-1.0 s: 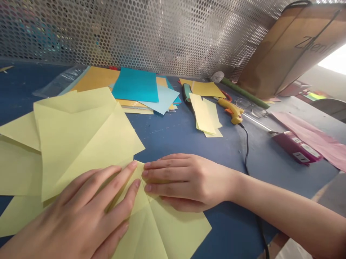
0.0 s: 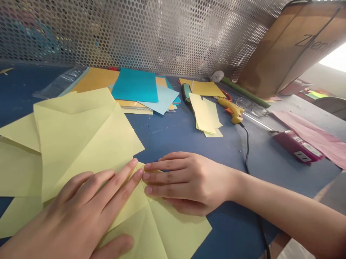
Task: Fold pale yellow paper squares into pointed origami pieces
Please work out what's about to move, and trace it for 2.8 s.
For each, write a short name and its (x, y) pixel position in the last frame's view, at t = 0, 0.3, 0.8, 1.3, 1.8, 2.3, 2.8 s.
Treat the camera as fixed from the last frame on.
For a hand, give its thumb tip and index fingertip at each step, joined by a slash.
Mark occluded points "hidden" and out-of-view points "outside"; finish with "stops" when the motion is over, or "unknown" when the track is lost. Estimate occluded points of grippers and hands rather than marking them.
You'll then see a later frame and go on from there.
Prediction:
left hand: (133, 226)/(144, 174) (137, 241)/(145, 182) (131, 252)/(146, 193) (130, 254)/(142, 201) (124, 255)/(150, 199) outside/(149, 199) (135, 246)/(156, 199)
right hand: (164, 199)/(144, 192) (165, 199)/(144, 192) (165, 199)/(142, 192) (165, 199)/(144, 192) (164, 198)/(145, 191) (166, 197)/(147, 196) (160, 223)/(139, 189)

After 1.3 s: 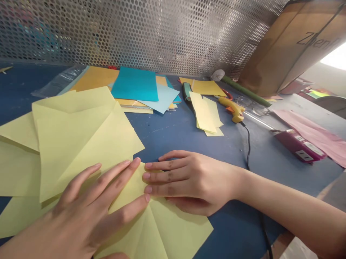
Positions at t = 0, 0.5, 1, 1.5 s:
left hand: (130, 255)/(142, 200) (124, 256)/(150, 199) outside/(150, 198) (135, 246)/(156, 198)
right hand: (165, 198)/(144, 191) (165, 198)/(145, 191) (166, 196)/(147, 196) (160, 223)/(138, 188)

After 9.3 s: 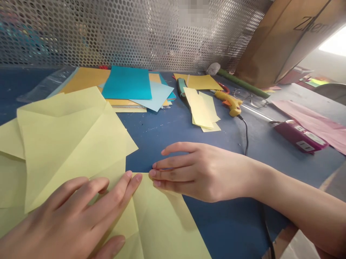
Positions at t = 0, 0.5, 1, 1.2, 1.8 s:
right hand: (162, 182)/(154, 185) (165, 182)/(154, 186) (170, 186)/(153, 190) (172, 186)/(152, 189) (169, 178)/(157, 193)

